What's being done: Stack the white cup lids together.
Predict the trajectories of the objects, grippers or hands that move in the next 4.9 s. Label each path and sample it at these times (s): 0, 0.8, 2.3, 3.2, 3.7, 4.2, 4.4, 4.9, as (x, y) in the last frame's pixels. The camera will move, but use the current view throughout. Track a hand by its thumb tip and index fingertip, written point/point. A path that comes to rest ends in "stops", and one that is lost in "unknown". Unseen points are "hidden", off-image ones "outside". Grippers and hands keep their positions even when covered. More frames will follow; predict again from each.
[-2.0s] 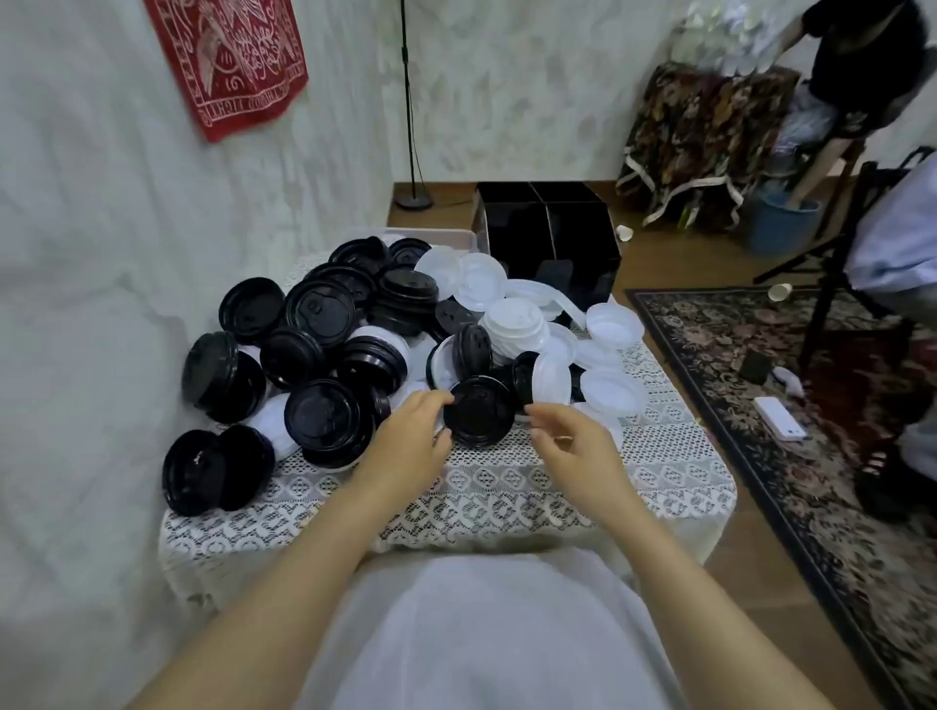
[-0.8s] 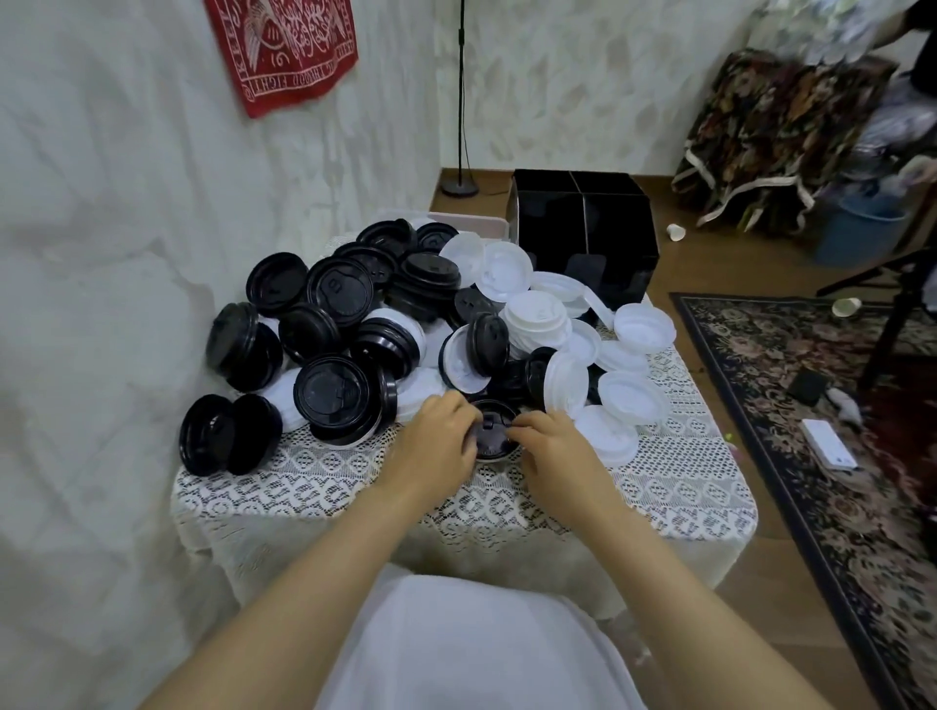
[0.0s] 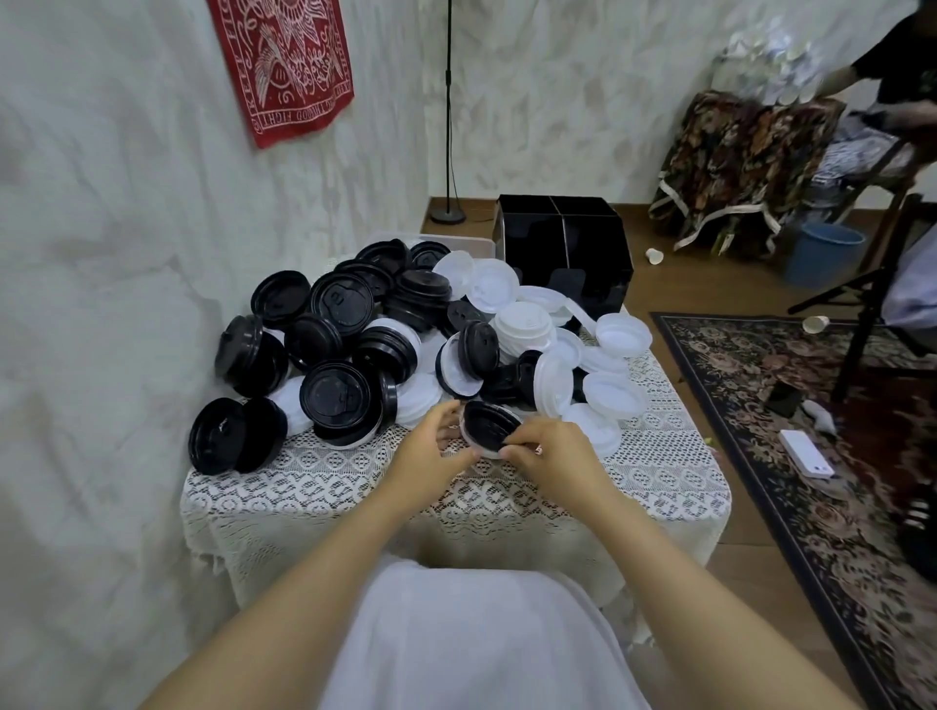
black cup lid: (490, 426) (673, 455) (654, 451) stops
white cup lid: (476, 444) (483, 425) (494, 448) (492, 450) (493, 452) (488, 452) (471, 455) (489, 461)
white cup lid: (593, 429) (593, 429) (593, 429) (580, 429) (557, 452) (544, 447) (511, 446) (490, 449)
left hand: (484, 450)/(468, 400) (468, 440)/(475, 435) (467, 462)/(480, 430) (484, 470)/(479, 437) (485, 472)/(479, 437) (492, 477)/(472, 408) (495, 477)/(473, 409) (482, 477)/(471, 409)
right hand: (500, 449)/(499, 451) (703, 463)/(691, 463) (473, 484)/(504, 427) (563, 441)/(593, 399) (541, 481)/(566, 414) (528, 481)/(553, 412) (497, 479)/(516, 406) (481, 482)/(490, 411)

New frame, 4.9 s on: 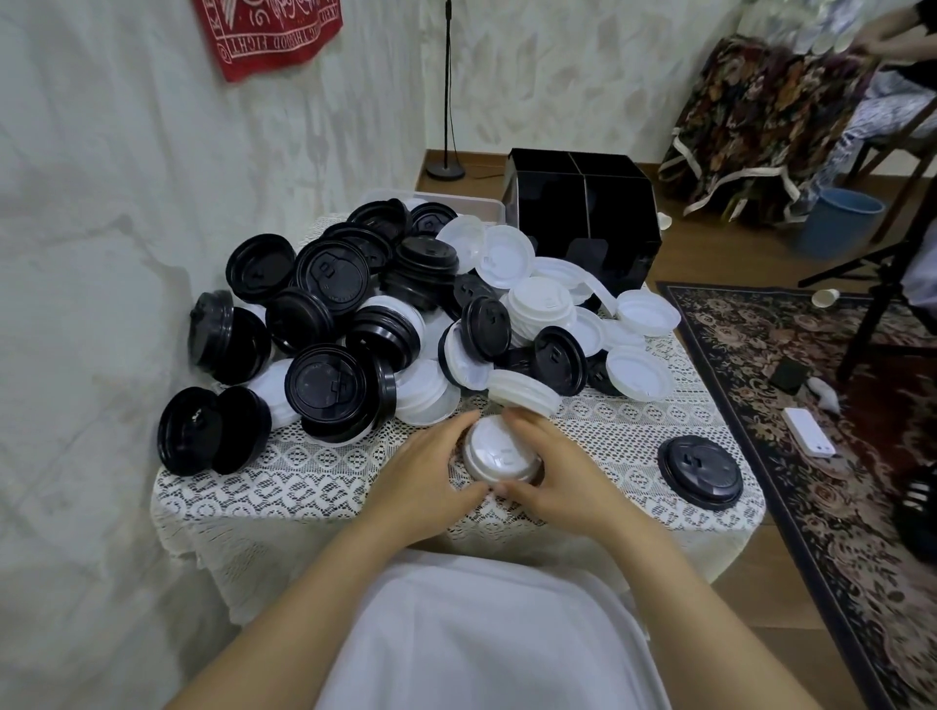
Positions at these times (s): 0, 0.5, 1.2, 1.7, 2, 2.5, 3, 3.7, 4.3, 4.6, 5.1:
white cup lid: (524, 392) (524, 392) (537, 401) (596, 444) (596, 444) (555, 434) (497, 448) stops
white cup lid: hidden hidden hidden hidden hidden (596, 450) (596, 450) (596, 450) (591, 449) (584, 459) (583, 468)
right hand: (488, 484)/(499, 403) (483, 487)/(495, 408) (547, 420)/(553, 400) (612, 436)/(626, 398) (575, 476)/(603, 405) (533, 477)/(550, 403) (500, 483)/(490, 412) (494, 487)/(484, 418) (608, 487)/(568, 418) (577, 496)/(566, 410) (572, 506)/(575, 417)

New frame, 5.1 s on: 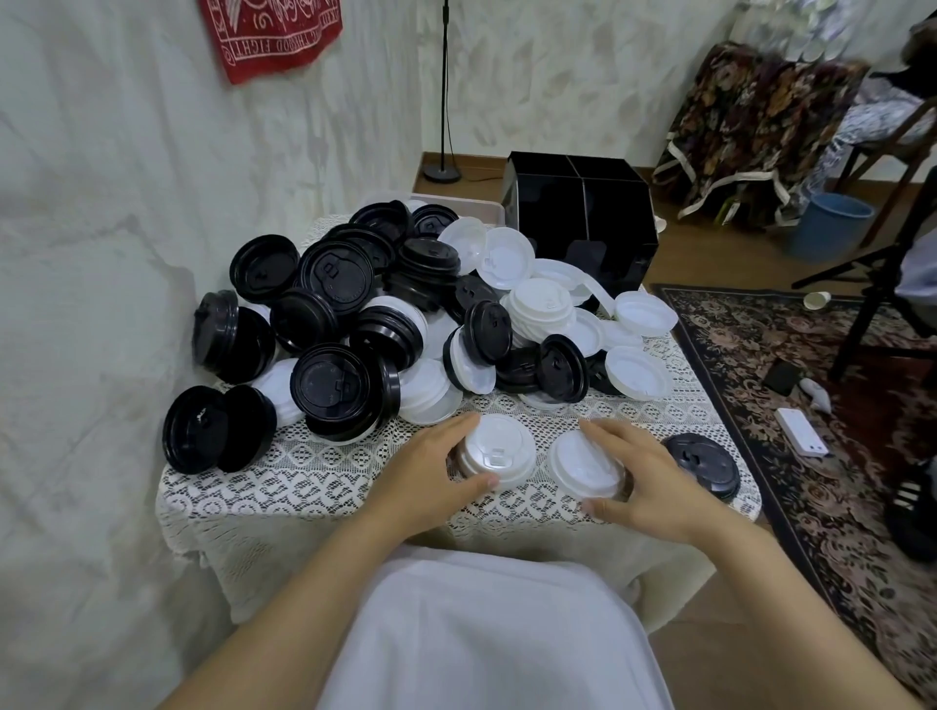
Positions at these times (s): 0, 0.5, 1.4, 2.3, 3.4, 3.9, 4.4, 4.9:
white cup lid: (586, 464) (545, 443) (498, 442) (500, 446) (497, 446) (499, 447) hidden hidden
white cup lid: (637, 373) (637, 373) (637, 373) (635, 373) (598, 456) (594, 454) (515, 434) (496, 442)
right hand: (574, 502)/(576, 415) (543, 485)/(532, 406) (492, 479)/(488, 407) (628, 412)/(640, 387) (635, 503)/(622, 505) (606, 487)/(576, 408) (508, 471)/(499, 396) (489, 476)/(482, 407)

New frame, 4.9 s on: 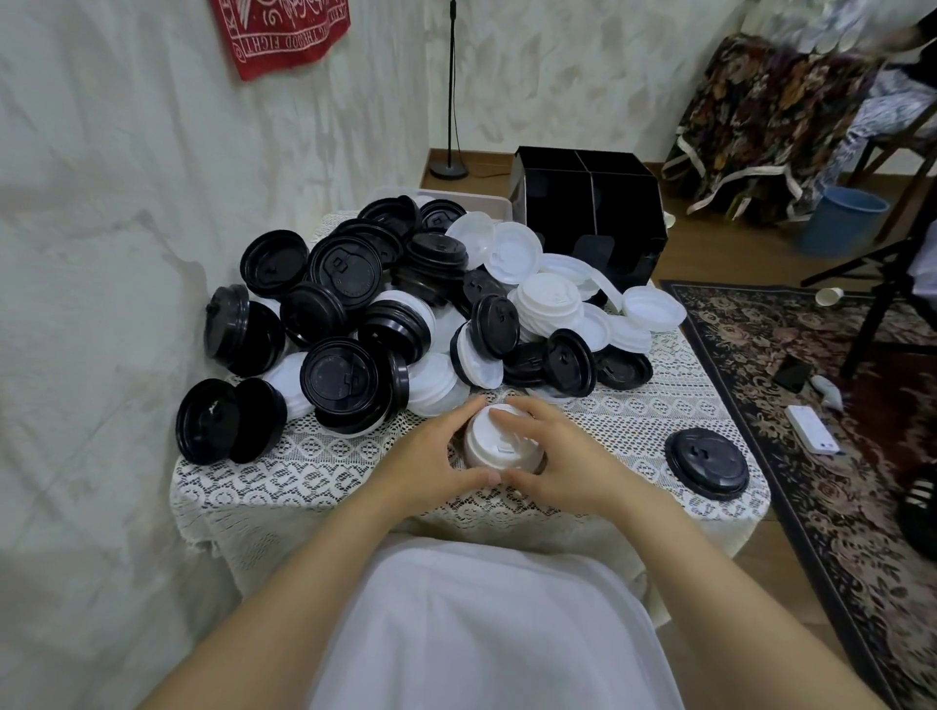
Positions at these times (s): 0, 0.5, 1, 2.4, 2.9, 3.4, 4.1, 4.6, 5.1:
white cup lid: (502, 451) (500, 446) (503, 456) (503, 452) (504, 451) (501, 450) (508, 451) (535, 444) (536, 443)
white cup lid: (476, 360) (476, 360) (472, 357) (599, 451) (582, 441) (503, 433) (509, 436) (538, 432) (540, 431)
white cup lid: (433, 381) (433, 381) (433, 381) (433, 381) (433, 381) (433, 381) (433, 381) (430, 378) (458, 404)
left hand: (505, 476)/(483, 390) (503, 465)/(486, 392) (503, 467)/(486, 399) (499, 467)/(486, 397) (503, 477)/(484, 397) (504, 485)/(478, 388) (480, 452)/(481, 403) (439, 422)/(452, 395) (437, 401)/(443, 404)
right hand: (496, 470)/(490, 402) (496, 471)/(491, 406) (468, 376)/(470, 358) (605, 483)/(621, 424) (568, 474)/(581, 409) (485, 466)/(494, 412) (494, 480)/(498, 418) (528, 475)/(528, 413) (529, 474)/(530, 414)

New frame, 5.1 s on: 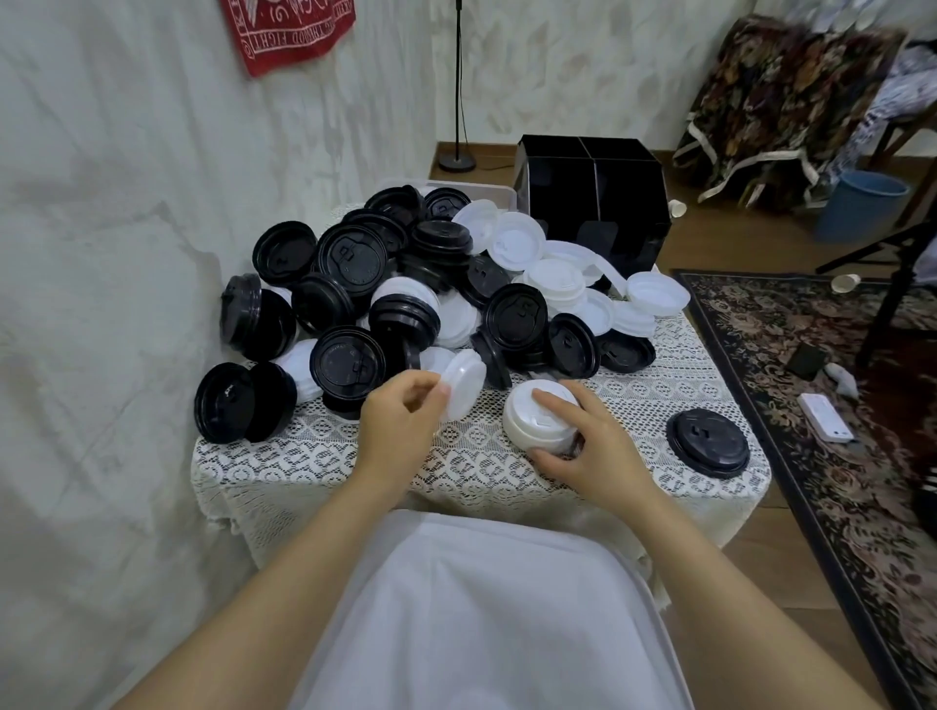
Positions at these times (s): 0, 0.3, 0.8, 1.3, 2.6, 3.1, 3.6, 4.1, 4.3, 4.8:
white cup lid: (461, 385) (461, 427) (467, 425) (465, 432) (546, 417) stops
white cup lid: (435, 362) (435, 362) (435, 362) (435, 362) (435, 362) (435, 362) (438, 371) (443, 381) (451, 388) (467, 423)
left hand: (440, 382)/(447, 385) (425, 415)/(432, 409) (497, 433)/(439, 380) (488, 449)/(449, 380) (532, 447)/(553, 379) (431, 416)/(439, 390) (452, 395)/(438, 376) (454, 406)/(440, 389) (463, 412)/(438, 381) (480, 456)/(450, 383)
right hand: (532, 453)/(533, 395) (532, 454)/(533, 396) (530, 454)/(533, 396) (521, 469)/(536, 388) (529, 445)/(543, 379) stops

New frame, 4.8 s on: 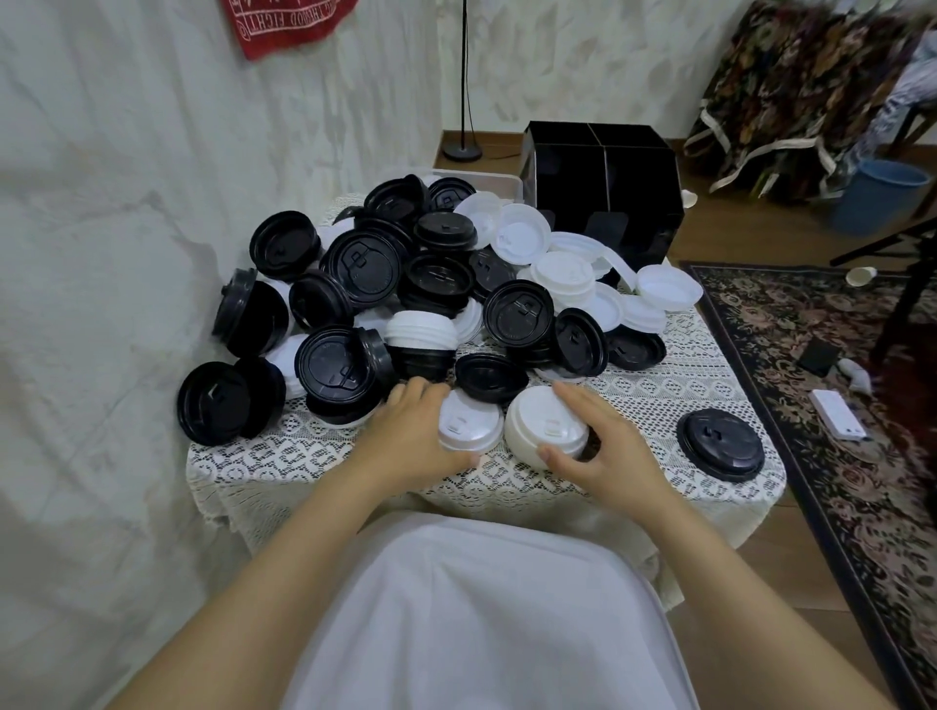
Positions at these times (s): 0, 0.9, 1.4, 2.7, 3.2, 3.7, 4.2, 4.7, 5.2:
white cup lid: (468, 422) (497, 424) (551, 410) (547, 423) (547, 419) (547, 418) (547, 419) (545, 417) hidden
small stack of white cup lids: (420, 331) (420, 331) (420, 331) (420, 331) (435, 353) (435, 359) (437, 358) (483, 360) (546, 404)
left hand: (482, 456)/(451, 380) (519, 465)/(490, 383) (566, 437)/(535, 369) (528, 435)/(528, 377) (434, 355)/(419, 333) (444, 365)/(427, 351) (458, 383)/(436, 325) (501, 402)/(471, 332) (568, 434)/(523, 363)
right hand: (537, 451)/(549, 381) (535, 448)/(548, 381) (550, 459)/(568, 365) (533, 473)/(538, 403) (533, 472)/(537, 402) (532, 473)/(536, 402) (533, 472)/(537, 403) (530, 469)/(536, 398) (529, 466)/(554, 374)

